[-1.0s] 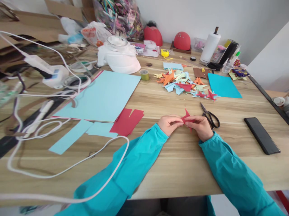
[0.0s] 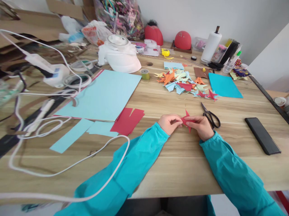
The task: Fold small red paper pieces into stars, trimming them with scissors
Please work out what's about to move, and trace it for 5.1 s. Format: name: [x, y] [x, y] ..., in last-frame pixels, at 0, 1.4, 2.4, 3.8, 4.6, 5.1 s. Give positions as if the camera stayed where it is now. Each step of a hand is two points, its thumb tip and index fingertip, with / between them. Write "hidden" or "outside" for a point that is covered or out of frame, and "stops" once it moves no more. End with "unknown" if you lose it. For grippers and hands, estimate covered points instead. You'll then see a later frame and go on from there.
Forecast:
left hand: [184, 123]/[183, 124] [185, 122]/[182, 121] [184, 119]/[180, 120] [186, 122]/[181, 116] stops

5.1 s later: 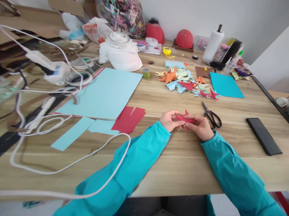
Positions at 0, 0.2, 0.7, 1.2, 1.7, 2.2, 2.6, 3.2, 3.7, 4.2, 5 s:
left hand: [189, 124]/[183, 116] [189, 124]/[183, 117] [186, 118]/[185, 116] [188, 122]/[184, 115] [187, 120]/[185, 116] [187, 119]/[185, 115] [188, 125]/[186, 117] [186, 119]/[185, 114] [187, 120]/[185, 115] [186, 118]/[184, 115] [184, 115]/[183, 112]

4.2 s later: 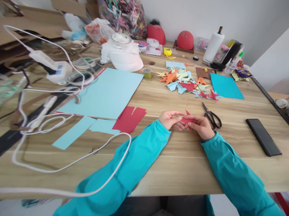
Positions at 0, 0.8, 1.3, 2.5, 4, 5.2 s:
small red folded paper star: [188, 120] [185, 121] [185, 121] [185, 117] [184, 114] [185, 118]
left hand: [186, 119]/[185, 115] [185, 115]/[184, 112] [187, 124]/[184, 111] [188, 126]/[186, 122] [185, 118]/[185, 117] [188, 121]/[187, 120]
right hand: [188, 124]/[185, 117] [187, 126]/[183, 116] [189, 120]/[189, 108] [189, 121]/[188, 110] [186, 122]/[185, 120] [188, 119]/[190, 121]

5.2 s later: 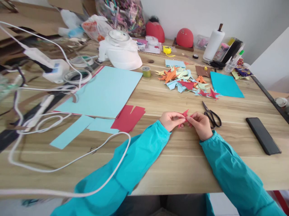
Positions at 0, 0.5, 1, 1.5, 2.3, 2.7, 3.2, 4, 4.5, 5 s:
right hand: [187, 117]/[190, 120] [186, 118]/[190, 120] [186, 118]/[190, 120] [187, 117]/[191, 120] [187, 117]/[190, 120] [187, 118]/[191, 120] [187, 117]/[190, 120] [186, 120]/[188, 115] [185, 121]/[186, 125] [186, 125]/[186, 128]

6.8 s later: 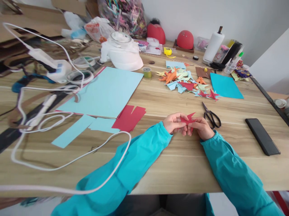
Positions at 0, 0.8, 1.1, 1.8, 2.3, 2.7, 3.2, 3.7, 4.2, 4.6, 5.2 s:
small red folded paper star: [189, 119] [189, 119] [189, 119] [189, 118] [184, 114] [183, 114] [183, 113] [183, 112] [183, 113] stops
left hand: [189, 125]/[187, 120] [188, 124]/[187, 119] [187, 123]/[187, 120] [188, 124]/[187, 119] [185, 117]/[184, 116] [184, 117]/[182, 115] [186, 120]/[182, 115] [182, 117]/[185, 113] [185, 119]/[184, 116] stops
right hand: [187, 125]/[187, 129] [189, 125]/[187, 130] [189, 125]/[186, 130] [188, 123]/[187, 130] [188, 120]/[189, 118] [185, 124]/[187, 119] [185, 123]/[186, 120] [187, 120]/[187, 118] [187, 120]/[187, 119] [188, 118]/[189, 118] [188, 118]/[189, 118]

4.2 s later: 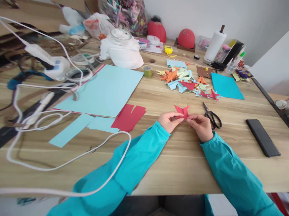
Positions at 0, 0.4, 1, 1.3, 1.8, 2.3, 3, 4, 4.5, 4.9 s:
right hand: [187, 120]/[188, 120] [189, 119]/[189, 119] [189, 119]/[190, 118] [189, 118]/[191, 118] [189, 118]/[191, 119] [187, 121]/[190, 119] [187, 122]/[188, 116] [188, 119]/[188, 121] [192, 115]/[188, 123] [188, 119]/[188, 124]

